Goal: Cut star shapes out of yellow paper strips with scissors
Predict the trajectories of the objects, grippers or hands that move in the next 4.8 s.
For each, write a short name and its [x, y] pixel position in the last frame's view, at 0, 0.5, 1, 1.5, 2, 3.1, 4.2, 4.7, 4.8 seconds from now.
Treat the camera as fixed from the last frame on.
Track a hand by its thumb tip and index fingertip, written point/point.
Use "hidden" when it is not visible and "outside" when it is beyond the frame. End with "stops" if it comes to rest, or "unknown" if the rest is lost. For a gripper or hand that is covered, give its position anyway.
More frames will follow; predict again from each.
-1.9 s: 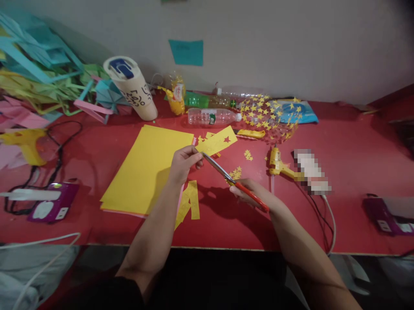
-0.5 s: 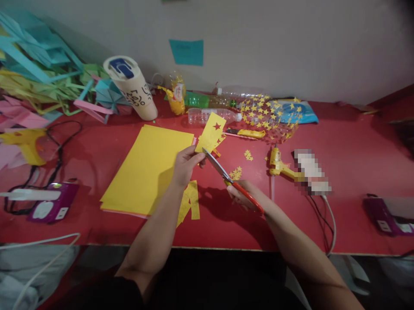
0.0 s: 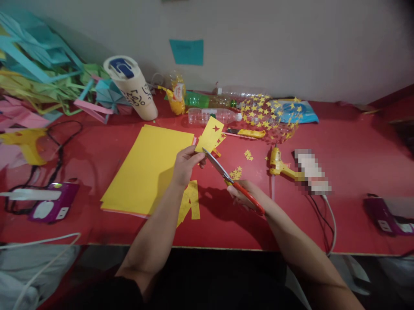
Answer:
yellow paper strip with star cutouts: [210, 137] [221, 144] [217, 156] [218, 162] [217, 163] [214, 161] [219, 150] stops

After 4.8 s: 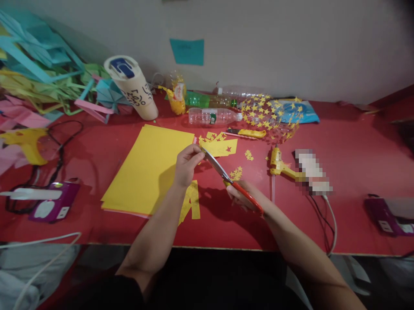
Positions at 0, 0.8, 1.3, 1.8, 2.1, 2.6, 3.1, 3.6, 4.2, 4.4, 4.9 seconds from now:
red-handled scissors: [231, 182] [232, 179] [249, 163] [276, 153] [268, 154] [273, 152] [260, 155] [255, 160] [235, 176] stops
yellow paper strip with star cutouts: [219, 148] [213, 154] [233, 179] [249, 159] [245, 160] [250, 156] [239, 163] [226, 162] [209, 149] stops
small yellow paper star: hidden hidden [216, 162] [206, 149] [211, 147] [229, 172] hidden hidden hidden hidden hidden
left hand: [204, 153]/[203, 158] [202, 153]/[201, 157] [218, 167]/[212, 168] [207, 153]/[203, 158] [211, 151]/[207, 155] [229, 172]/[227, 174] [236, 163]/[232, 167] [227, 158]/[223, 163] [208, 145]/[202, 156] stops
right hand: [220, 189]/[234, 197] [221, 187]/[235, 194] [232, 174]/[239, 176] [252, 160]/[258, 166] [249, 162]/[257, 167] [252, 158]/[259, 165] [242, 161]/[248, 167] [242, 164]/[249, 175] [228, 187]/[239, 190] [227, 187]/[239, 191] [226, 184]/[238, 192]

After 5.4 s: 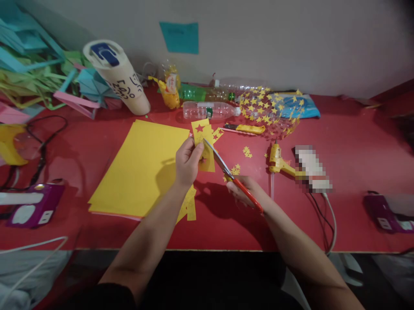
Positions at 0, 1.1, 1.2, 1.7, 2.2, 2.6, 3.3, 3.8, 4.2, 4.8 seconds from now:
yellow paper strip with star cutouts: [204, 146] [206, 147] [206, 147] [206, 147] [207, 153] [214, 149] [216, 153] [216, 153] [212, 150] [209, 147]

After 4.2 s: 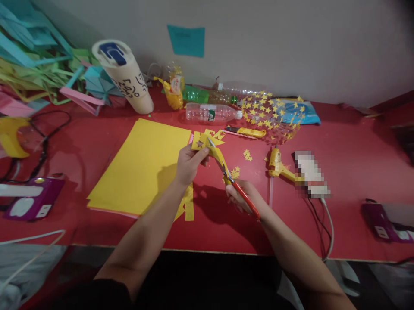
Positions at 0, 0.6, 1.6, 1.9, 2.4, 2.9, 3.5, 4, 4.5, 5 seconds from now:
yellow paper strip with star cutouts: [213, 151] [211, 148] [197, 144] [196, 145] [197, 147] [197, 148] [197, 149] [198, 150] [201, 149] [209, 153]
left hand: [210, 147]/[207, 153] [211, 146]/[206, 151] [203, 142]/[201, 145] [203, 143]/[202, 148] [205, 145]/[203, 148] [204, 144]/[202, 149] [204, 145]/[202, 149] [203, 144]/[202, 149] [205, 145]/[203, 149] [210, 148]/[206, 154]

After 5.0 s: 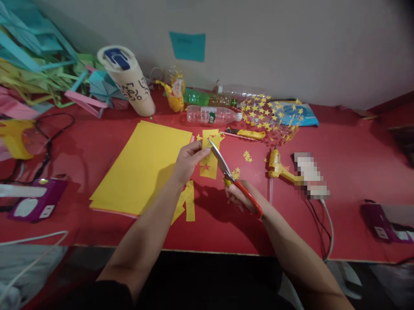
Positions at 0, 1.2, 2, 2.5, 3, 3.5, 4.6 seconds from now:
yellow paper strip with star cutouts: [210, 154] [209, 155] [210, 144] [199, 142] [193, 144] stops
left hand: [210, 149]/[206, 155] [211, 151]/[206, 155] [221, 160]/[216, 161] [204, 143]/[210, 156] [199, 144]/[201, 156] [199, 148]/[200, 157] [200, 149]/[199, 157]
right hand: [226, 184]/[229, 197] [223, 186]/[234, 197] [237, 177]/[237, 197] [222, 185]/[233, 196] [223, 188]/[235, 196] [226, 190]/[233, 199] [221, 190]/[233, 199]

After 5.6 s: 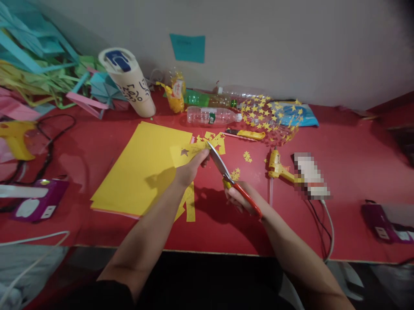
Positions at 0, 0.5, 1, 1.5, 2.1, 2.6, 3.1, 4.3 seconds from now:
yellow paper strip with star cutouts: [192, 152] [193, 153] [192, 153] [192, 152] [194, 131] [200, 128] [206, 129] [207, 131]
left hand: [209, 148]/[207, 162] [210, 148]/[207, 164] [208, 148]/[209, 163] [207, 149]/[209, 164] [199, 144]/[199, 151] [200, 144]/[199, 150] [201, 145]/[200, 152] [202, 147]/[200, 153]

